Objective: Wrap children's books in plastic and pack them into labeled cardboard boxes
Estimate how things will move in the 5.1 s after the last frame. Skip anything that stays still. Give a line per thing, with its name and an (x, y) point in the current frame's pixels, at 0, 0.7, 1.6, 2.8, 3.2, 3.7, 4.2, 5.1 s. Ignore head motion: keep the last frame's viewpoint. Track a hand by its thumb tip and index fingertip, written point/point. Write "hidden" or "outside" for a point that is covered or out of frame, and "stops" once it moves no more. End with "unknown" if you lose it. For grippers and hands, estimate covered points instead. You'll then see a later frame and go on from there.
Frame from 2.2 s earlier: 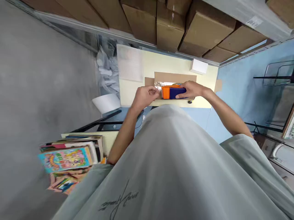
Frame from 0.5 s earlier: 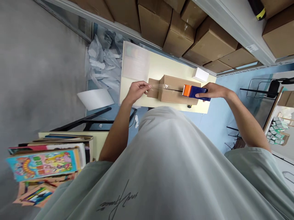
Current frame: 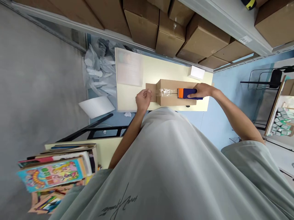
orange and blue tape dispenser: (189, 94) (190, 93) (212, 96) (214, 96) (205, 96) (205, 91) (205, 88) (205, 88)
left hand: (150, 89)/(150, 91) (175, 97)/(164, 82) (180, 106)/(171, 81) (180, 106)/(168, 82) (181, 106)/(167, 82) (180, 105)/(169, 82) (182, 103)/(171, 81) (172, 89)/(167, 81)
right hand: (187, 99)/(195, 97) (186, 98)/(192, 95) (211, 100)/(212, 99) (214, 99)/(216, 99) (202, 99)/(204, 97) unknown

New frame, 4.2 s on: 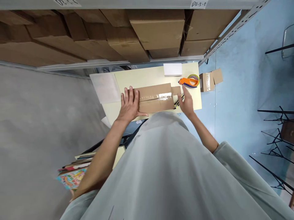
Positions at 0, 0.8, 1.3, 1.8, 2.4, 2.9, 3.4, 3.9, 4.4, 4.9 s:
long cardboard box: (154, 98) (145, 100) (142, 92) (146, 99) (138, 101) (140, 108) (150, 106) (152, 95) (150, 96) (148, 98)
left hand: (152, 112)/(136, 90) (128, 102)/(127, 93) (124, 112)/(118, 100) (125, 110)/(123, 104) (127, 107)/(131, 106) (126, 122)/(126, 123) (140, 120)/(124, 104) (139, 108)/(130, 97) (133, 114)/(136, 113) (130, 114)/(133, 112)
right hand: (178, 93)/(181, 84) (164, 96)/(163, 94) (159, 108)/(164, 98) (170, 102)/(172, 99) (151, 95)/(150, 93) (162, 107)/(161, 94) (168, 105)/(169, 95) (161, 90)/(166, 81) (162, 76)/(167, 73) (158, 84)/(161, 85)

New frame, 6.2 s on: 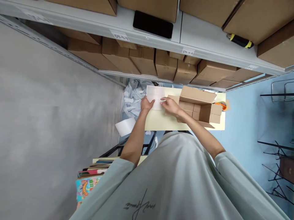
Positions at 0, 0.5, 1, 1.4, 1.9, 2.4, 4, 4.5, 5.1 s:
book in translucent white wrap: (156, 98) (154, 96) (147, 97) (200, 110) (207, 111) (207, 112) (215, 121) (218, 116) (219, 118)
left hand: (154, 101)/(147, 97) (155, 102)/(147, 99) (140, 96)/(142, 98) (194, 109)/(186, 106) (206, 109)/(195, 107) (204, 110)/(194, 108) (206, 116)/(207, 116) (212, 115)/(204, 116) (213, 114)/(206, 113)
right hand: (160, 103)/(159, 101) (155, 104)/(161, 103) (150, 101)/(153, 99) (215, 107)/(209, 110) (237, 109)/(229, 115) (233, 113)/(226, 114) (220, 123)/(215, 121) (226, 111)/(214, 107) (214, 115)/(205, 119)

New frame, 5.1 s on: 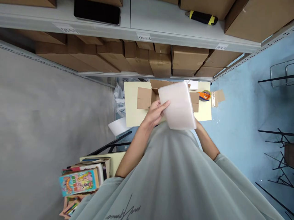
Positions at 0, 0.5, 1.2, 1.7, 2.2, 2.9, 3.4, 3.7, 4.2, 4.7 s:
long cardboard box: (166, 99) (166, 99) (166, 99) (166, 99) (168, 101) (168, 103) (168, 104) (168, 104) (169, 107) (169, 103)
book in translucent white wrap: (178, 106) (175, 103) (165, 101) (166, 104) (166, 104) (166, 105) (169, 104) stops
left hand: (170, 102)/(170, 103) (166, 99)/(167, 96) (167, 111)/(172, 96) (153, 95)/(164, 98) (165, 114)/(164, 112) (161, 118)/(165, 118) (159, 119)/(161, 120) (157, 118)/(151, 113) (163, 121)/(161, 112) (157, 108)/(145, 93)
right hand: (178, 103)/(172, 109) (183, 104)/(181, 100) (167, 114)/(167, 103) (177, 104)/(174, 101) unknown

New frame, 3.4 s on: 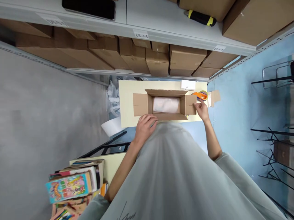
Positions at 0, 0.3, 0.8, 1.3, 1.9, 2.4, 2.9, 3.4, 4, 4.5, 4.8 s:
orange and blue tape dispenser: (200, 95) (200, 95) (200, 95) (200, 95) (200, 95) (199, 95) (197, 94) (162, 103) (159, 102) (156, 102) (154, 102)
long cardboard box: (166, 105) (166, 105) (167, 107) (167, 103) (165, 100) (165, 98) (166, 100) (168, 98) stops
left hand: (157, 120)/(158, 120) (155, 118)/(148, 113) (160, 122)/(158, 112) (155, 108)/(142, 92) (154, 102)/(153, 96) (155, 99)/(152, 95) (155, 101)/(153, 96) (154, 102)/(153, 97) (149, 101)/(152, 101) (150, 100)/(151, 102) (145, 99)/(147, 102)
right hand: (194, 102)/(197, 99) (183, 105)/(182, 102) (182, 105)/(183, 99) (186, 95)/(183, 97) (180, 102)/(179, 97) (197, 100)/(200, 98) (195, 99)/(197, 98) (162, 109)/(170, 107) (159, 107)/(168, 106) (156, 107)/(168, 105) (154, 108)/(167, 107)

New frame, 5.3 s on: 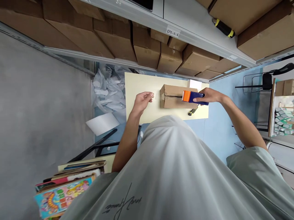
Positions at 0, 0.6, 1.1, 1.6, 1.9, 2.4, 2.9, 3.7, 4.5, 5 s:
orange and blue tape dispenser: (193, 97) (191, 97) (191, 97) (193, 98) (195, 99) (208, 98) (210, 99) (200, 102) (197, 103) (193, 102)
long cardboard box: (178, 97) (178, 97) (178, 97) (178, 97) (179, 98) (180, 98) (179, 98) (168, 100) stops
left hand: (154, 94)/(152, 96) (162, 96)/(159, 98) (162, 98)/(158, 96) (178, 101)/(168, 91) (181, 111)/(175, 89) (180, 111)/(174, 89) (176, 111)/(172, 89) (185, 101)/(179, 90) stops
right hand: (192, 102)/(201, 102) (188, 101)/(197, 101) (188, 102)/(195, 100) (188, 101)/(195, 100) (190, 103)/(192, 99) (204, 101)/(208, 101) (205, 102)/(208, 103) (196, 105)/(199, 106) (192, 107)/(194, 103) (188, 105)/(189, 100)

